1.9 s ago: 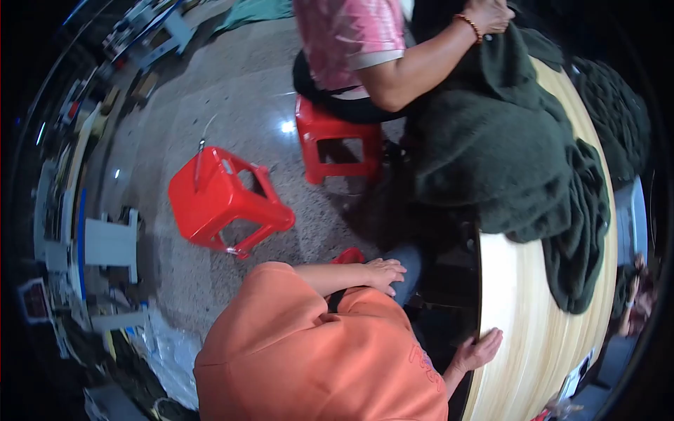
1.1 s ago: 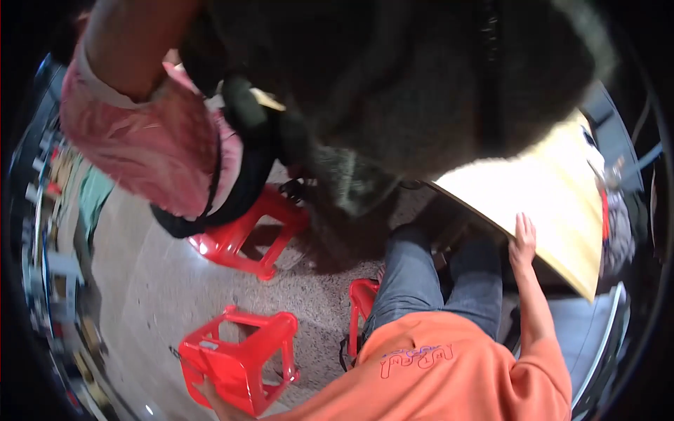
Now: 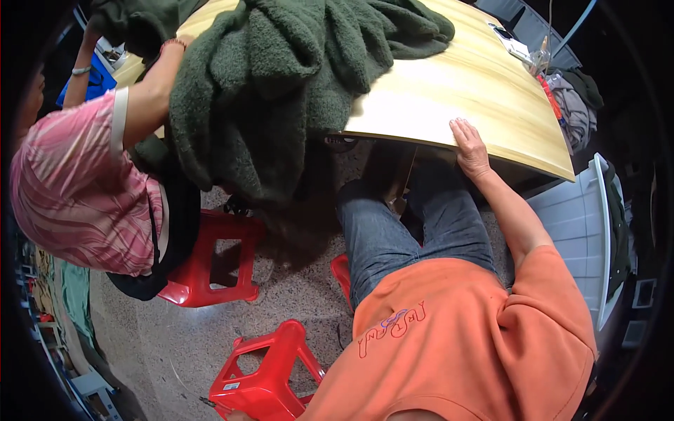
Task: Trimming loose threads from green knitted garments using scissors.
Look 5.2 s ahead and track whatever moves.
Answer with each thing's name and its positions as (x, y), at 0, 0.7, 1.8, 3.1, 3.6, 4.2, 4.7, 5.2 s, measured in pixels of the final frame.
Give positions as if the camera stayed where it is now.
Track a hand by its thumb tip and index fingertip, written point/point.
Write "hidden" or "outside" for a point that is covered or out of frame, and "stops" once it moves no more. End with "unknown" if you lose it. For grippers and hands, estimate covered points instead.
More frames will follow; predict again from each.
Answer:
red air blow gun with metal nozzle: (221, 408) (300, 387) (512, 157) (469, 111) (514, 120) (504, 189) (506, 178) (509, 167)
green knitted cardigan with buttons: (263, 89) (263, 89) (303, 37) (378, 67) (405, 74) (406, 80) (372, 76) (378, 76)
left hand: (215, 399)/(209, 399) (282, 398)/(267, 390) (323, 14)/(304, 13) (331, 22)/(329, 28) (385, 66)/(389, 74) (438, 84)/(432, 79) (430, 69)/(422, 72) (398, 56)/(379, 56)
right hand: (463, 144)/(452, 122) (404, 191)/(390, 154) (513, 161)/(511, 146) (482, 123)/(475, 108) (528, 125)/(515, 107) (523, 200)/(515, 191) (527, 189)/(517, 174) (533, 179)/(518, 154)

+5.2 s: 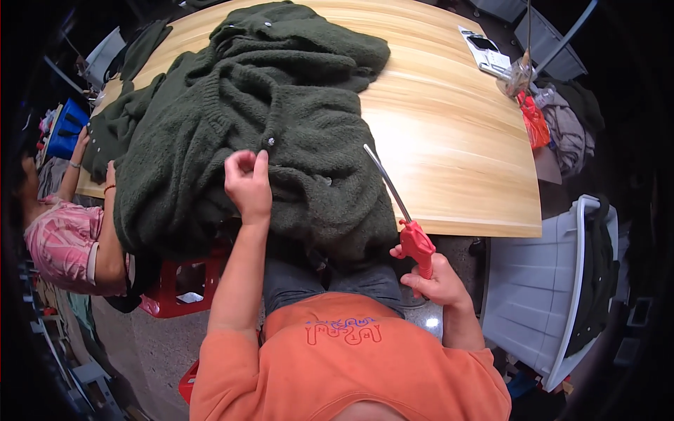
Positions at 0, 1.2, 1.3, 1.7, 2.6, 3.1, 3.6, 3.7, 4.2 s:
red air blow gun with metal nozzle: (416, 240) (441, 236) (447, 239) (486, 268) (437, 259) (429, 249) (435, 242) (451, 244) (468, 212)
green knitted cardigan with buttons: (263, 163) (176, 138) (174, 137) (357, 134) (377, 146) (363, 143) (354, 146) (353, 146) (349, 144)
right hand: (407, 281)/(400, 249) (420, 271)/(419, 236) (424, 274)/(424, 238) (452, 293)/(462, 256) (427, 290)/(434, 278) (423, 284)/(434, 272) (435, 277)/(447, 268) (449, 278)/(463, 270) (489, 252)/(495, 236)

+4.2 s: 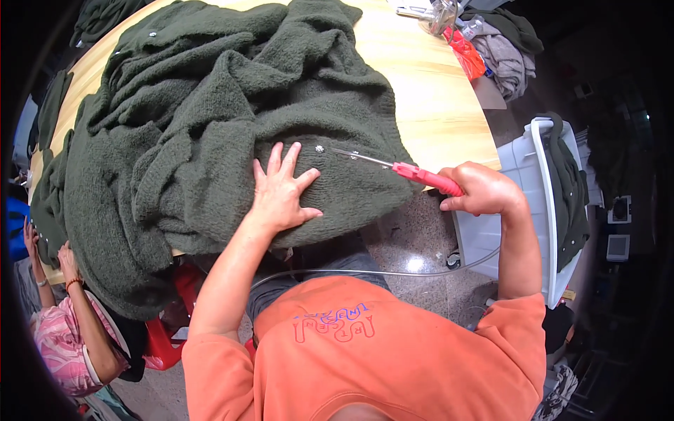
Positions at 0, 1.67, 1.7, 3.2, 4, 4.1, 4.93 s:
red air blow gun with metal nozzle: (413, 173) (424, 224) (425, 224) (466, 117) (460, 174) (454, 190) (435, 208)
green knitted cardigan with buttons: (269, 137) (228, 194) (231, 191) (295, 112) (311, 117) (312, 117) (304, 124)
left hand: (315, 214)/(315, 171) (307, 176)/(293, 148) (306, 174)/(292, 145) (301, 197)/(298, 166) (389, 200)/(397, 173) (373, 198)/(383, 177) (367, 205)/(373, 168)
right hand: (446, 208)/(448, 189) (435, 271)/(423, 243) (436, 272)/(424, 244) (459, 146)/(444, 136) (457, 201)/(450, 175) (459, 218)/(453, 196) (447, 235)/(457, 225)

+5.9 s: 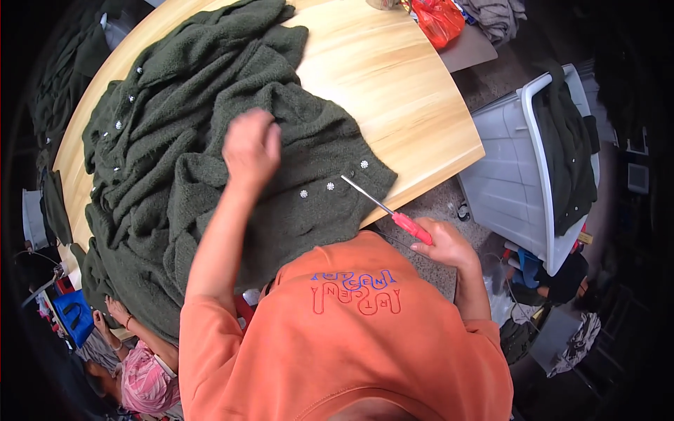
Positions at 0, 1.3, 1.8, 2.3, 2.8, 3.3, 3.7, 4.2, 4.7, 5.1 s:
red air blow gun with metal nozzle: (405, 223) (426, 202) (391, 206) (369, 196) (388, 183) (355, 127) (373, 109) (403, 126) (414, 182) (405, 199)
green knitted cardigan with buttons: (274, 168) (284, 154) (275, 161) (275, 156) (270, 156) (270, 152) (270, 151) (272, 158) (276, 167) (277, 167)
left hand: (283, 132)/(266, 114) (312, 182)/(314, 164) (275, 158)/(273, 153) (283, 156)/(283, 152) (329, 166)/(322, 135) (285, 165)/(278, 149) (266, 167)/(266, 152) (265, 205)/(265, 193) (347, 211)/(342, 177) (348, 213)/(347, 181)
right hand: (413, 248)/(417, 230) (428, 230)/(428, 202) (404, 230)/(409, 215) (387, 218)/(393, 205) (400, 208)/(405, 195) (364, 159)/(365, 150) (373, 138)/(373, 131) (407, 157)/(398, 143) (427, 204)/(425, 188) (429, 211)/(430, 203)

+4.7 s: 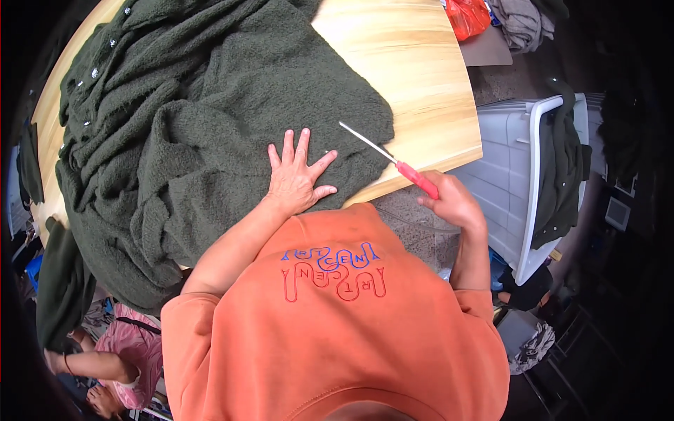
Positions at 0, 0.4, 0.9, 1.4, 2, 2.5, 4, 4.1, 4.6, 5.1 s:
red air blow gun with metal nozzle: (410, 174) (398, 189) (400, 187) (403, 188) (400, 188) (382, 188) (348, 177) (349, 177) (395, 163) (408, 165)
green knitted cardigan with buttons: (263, 132) (264, 131) (264, 128) (265, 127) (264, 125) (256, 131) (250, 136) (251, 135) (251, 135) (238, 124)
left hand: (332, 189)/(334, 152) (333, 191)/(337, 157) (335, 191)/(336, 157) (336, 191)/(337, 156) (335, 190)/(335, 155) (318, 192)/(308, 157) (310, 191)/(295, 160) (310, 191)/(296, 159) (312, 187)/(298, 155) (250, 93)/(239, 73)
right hand: (420, 199)/(420, 182) (420, 206)/(423, 198) (431, 207)/(428, 199) (433, 204)/(431, 199) (430, 205)/(429, 201) (413, 204)/(410, 196) (389, 184)/(383, 177) (389, 185)/(384, 178) (424, 184)/(423, 176) (423, 189)/(427, 178)

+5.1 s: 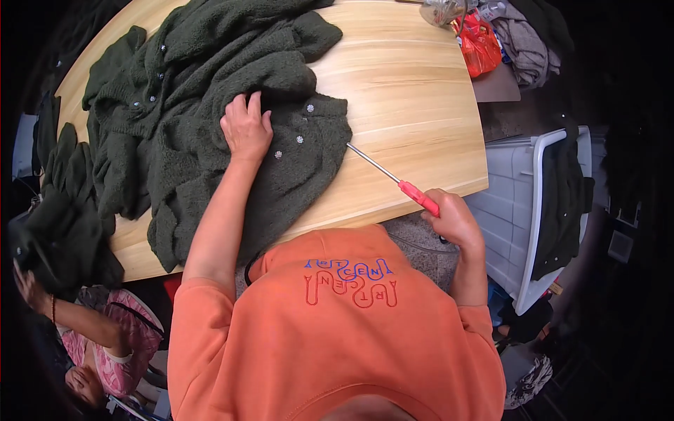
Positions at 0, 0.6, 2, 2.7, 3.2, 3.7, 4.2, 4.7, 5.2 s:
red air blow gun with metal nozzle: (412, 193) (425, 188) (426, 219) (428, 218) (426, 222) (435, 197) (398, 139) (408, 153) (404, 205)
green knitted cardigan with buttons: (253, 142) (279, 140) (280, 149) (280, 147) (281, 148) (281, 147) (277, 152) (274, 153) (268, 159)
left hand: (267, 114)/(258, 93) (312, 154)/(310, 151) (344, 208)/(356, 188) (361, 210)/(367, 181) (362, 209)/(367, 180) (355, 213)/(365, 184) (240, 176)/(251, 155) (236, 221)/(237, 204) (295, 220)/(299, 197)
right hand: (425, 216)/(430, 205) (428, 216)/(425, 195) (437, 241)/(441, 233) (446, 241)/(448, 237) (447, 242)/(448, 238) (432, 225)/(433, 212) (394, 173)/(386, 155) (408, 185)/(400, 162) (420, 225)/(418, 211)

